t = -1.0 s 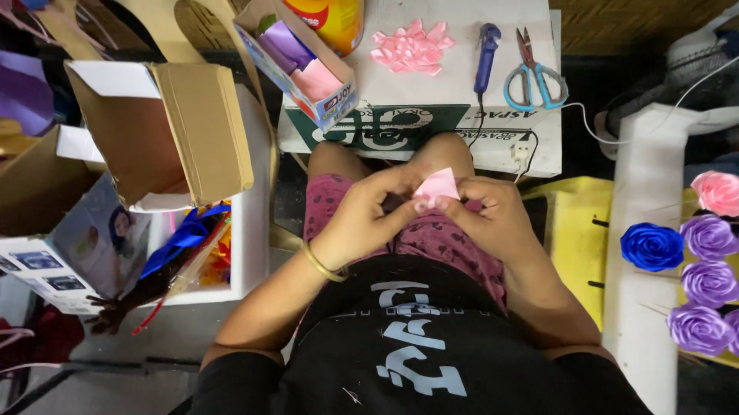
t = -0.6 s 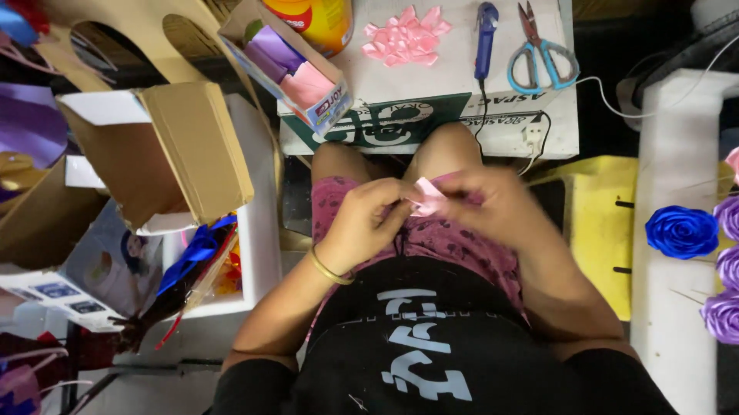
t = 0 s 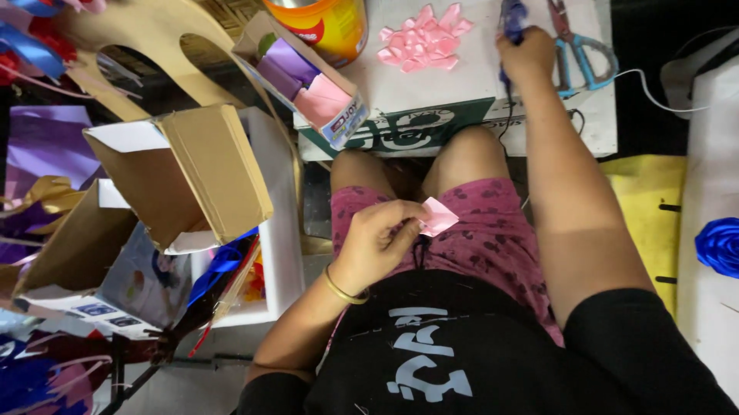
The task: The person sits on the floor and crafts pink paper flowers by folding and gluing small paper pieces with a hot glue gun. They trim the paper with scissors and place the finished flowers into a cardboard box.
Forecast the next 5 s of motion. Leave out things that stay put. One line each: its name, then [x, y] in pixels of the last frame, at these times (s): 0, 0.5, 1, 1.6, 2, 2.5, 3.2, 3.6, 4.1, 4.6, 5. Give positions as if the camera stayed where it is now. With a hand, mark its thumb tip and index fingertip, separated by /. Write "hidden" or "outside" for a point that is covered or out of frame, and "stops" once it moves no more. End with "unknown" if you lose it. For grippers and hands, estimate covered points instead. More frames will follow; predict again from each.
small pink ribbon piece: [436, 217] [430, 212] [429, 214] [427, 210] [425, 208] [422, 211] [421, 209] [421, 227] [420, 241] [426, 226] [418, 209]
blue hot glue gun: [512, 28] [536, 218] [511, 236] [519, 238] [519, 237] [575, 90] [514, 42] stops
left hand: [419, 220]/[425, 217] [413, 218]/[419, 216] [413, 220]/[416, 223] [407, 216]/[414, 218] [403, 215]/[412, 215] [410, 215]/[409, 210] [414, 209]/[405, 186] [422, 225]/[418, 202] [422, 223]/[422, 224] [401, 246]/[401, 191] [414, 211]/[420, 206]
right hand: [500, 34]/[508, 40] [522, 236]/[531, 202] [504, 250]/[525, 229] [510, 252]/[534, 234] [513, 249]/[535, 234] [572, 104]/[562, 111] [513, 80]/[524, 89] [420, 219]/[424, 229] [421, 230]/[429, 239] [433, 219]/[432, 209] [457, 189]/[457, 186]

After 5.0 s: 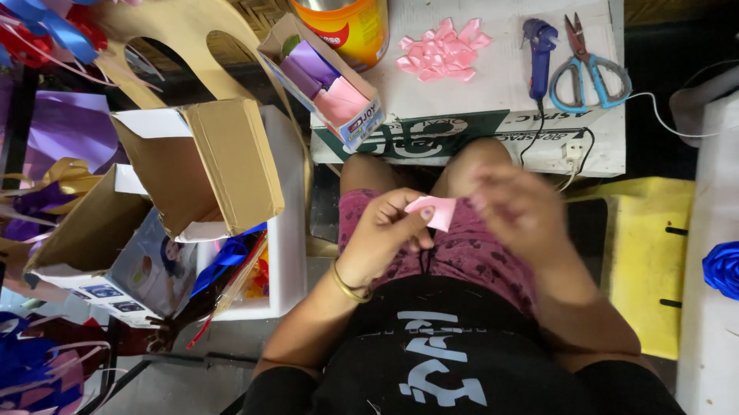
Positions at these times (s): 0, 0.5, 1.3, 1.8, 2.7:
small pink ribbon piece: [434, 211] [428, 199] [406, 183] [404, 181] [404, 192]
blue hot glue gun: [539, 55] [540, 43] [500, 214] [494, 214] [530, 41]
left hand: [431, 213]/[436, 209] [422, 196]/[435, 194] [399, 178]/[411, 177] [396, 177]/[410, 175] [396, 193]/[401, 193]
right hand: [475, 194]/[474, 190] [523, 54]/[545, 55] [483, 224]/[498, 205] [478, 224]/[497, 209] [515, 51]/[525, 56]

